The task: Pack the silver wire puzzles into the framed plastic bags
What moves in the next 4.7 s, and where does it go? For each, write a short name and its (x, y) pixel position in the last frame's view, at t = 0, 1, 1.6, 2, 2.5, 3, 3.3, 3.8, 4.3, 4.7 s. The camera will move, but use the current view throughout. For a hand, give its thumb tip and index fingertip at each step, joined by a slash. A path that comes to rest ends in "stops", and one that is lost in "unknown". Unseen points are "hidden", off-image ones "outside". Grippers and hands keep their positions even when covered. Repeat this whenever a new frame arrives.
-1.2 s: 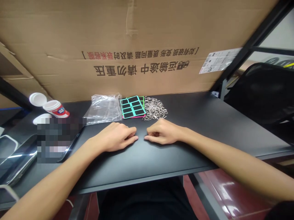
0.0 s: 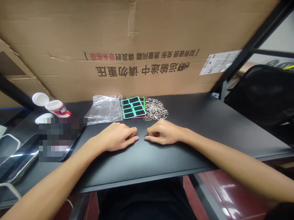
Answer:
teal-framed sheet with black rectangles: (133, 108) (133, 108) (133, 108) (133, 108) (131, 108) (132, 105) (149, 88) (152, 106) (145, 119) (148, 119)
clear plastic bag: (105, 109) (105, 109) (105, 109) (105, 109) (106, 107) (106, 106) (110, 109) (125, 115) (127, 118) (132, 119)
left hand: (136, 138)/(128, 140) (136, 138)/(129, 139) (136, 137)/(127, 140) (111, 107)/(106, 98) (115, 114)/(105, 109) (106, 113)/(104, 114) (112, 115)/(108, 115) (129, 121)/(122, 126) (129, 121)/(124, 132) (129, 123)/(123, 133)
right hand: (147, 140)/(157, 140) (147, 139)/(157, 140) (147, 140)/(157, 140) (145, 112)/(145, 110) (130, 112)/(137, 95) (133, 105)/(135, 95) (152, 86)/(154, 82) (152, 108)/(157, 108) (146, 123)/(153, 121) (151, 122)/(152, 121)

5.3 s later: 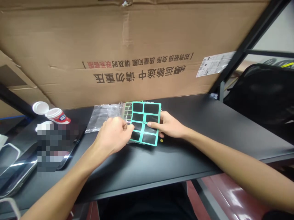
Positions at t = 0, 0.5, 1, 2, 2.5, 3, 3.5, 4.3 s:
teal-framed sheet with black rectangles: (144, 123) (145, 123) (147, 134) (145, 157) (146, 155) (147, 158) (148, 156) (155, 152)
clear plastic bag: (129, 122) (130, 121) (143, 145) (144, 158) (145, 156) (147, 159) (147, 159) (156, 153)
silver wire puzzle: hidden hidden hidden hidden hidden (152, 120) (149, 135) (155, 166)
left hand: (128, 129)/(122, 138) (125, 125)/(120, 136) (146, 139)/(141, 146) (137, 138)/(135, 140) (137, 135)/(136, 138) (140, 138)/(140, 140) stops
right hand: (145, 127)/(153, 127) (147, 126)/(153, 125) (147, 130)/(145, 124) (151, 124)/(148, 119) (156, 124)/(154, 122) (155, 118)/(154, 122) (150, 133)/(148, 134) (165, 125)/(164, 126)

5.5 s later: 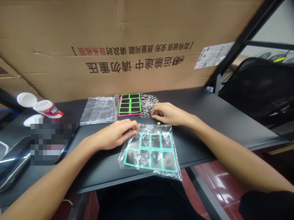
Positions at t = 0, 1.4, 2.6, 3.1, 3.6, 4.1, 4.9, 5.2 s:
silver wire puzzle: hidden hidden (151, 119) (152, 121) (148, 125) hidden hidden hidden
right hand: (154, 117)/(155, 118) (157, 114)/(155, 115) (157, 116)/(156, 117) (152, 117)/(154, 117) (153, 122)/(147, 122) (158, 123)/(154, 123) (154, 118)/(153, 118) (150, 119)/(143, 120)

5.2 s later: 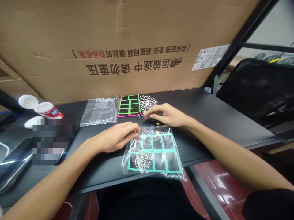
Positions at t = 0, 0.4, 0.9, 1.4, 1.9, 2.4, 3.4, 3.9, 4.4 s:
silver wire puzzle: hidden hidden (145, 117) (152, 116) (154, 119) (150, 137) hidden hidden hidden
right hand: (149, 120)/(143, 120) (143, 120)/(136, 118) (147, 118)/(148, 120) (151, 115)/(151, 116) (156, 120)/(158, 121) (153, 132)/(152, 133) (156, 110)/(156, 112) (156, 113)/(158, 115) (162, 112)/(155, 109)

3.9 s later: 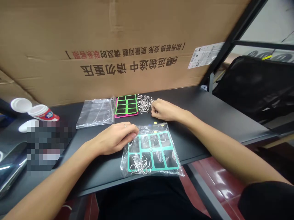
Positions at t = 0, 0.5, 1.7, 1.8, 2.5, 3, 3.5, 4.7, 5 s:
right hand: (153, 112)/(156, 115) (159, 112)/(153, 108) (151, 120)/(147, 119) (153, 109)/(151, 109) (155, 109)/(155, 110) (157, 112)/(157, 111) (156, 115)/(158, 114) (155, 116)/(153, 114) (154, 117)/(155, 116)

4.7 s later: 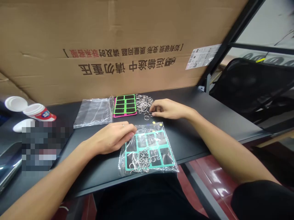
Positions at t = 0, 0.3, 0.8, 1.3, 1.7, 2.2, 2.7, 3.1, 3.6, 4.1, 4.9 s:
silver wire puzzle: (150, 114) (151, 115) (153, 116) (156, 117) (156, 119) hidden hidden hidden hidden hidden hidden
silver wire puzzle: (147, 117) (147, 117) (147, 117) (147, 117) (147, 117) (146, 118) (148, 116) (148, 149) (149, 149) hidden hidden
right hand: (153, 116)/(152, 114) (153, 117)/(153, 116) (155, 117)/(156, 118) (160, 118)/(160, 119) (159, 119)/(160, 119) (147, 121)/(144, 119) (147, 118)/(148, 118) (148, 113)/(145, 114) (149, 114)/(149, 115) (148, 121)/(145, 123) (153, 105)/(150, 104)

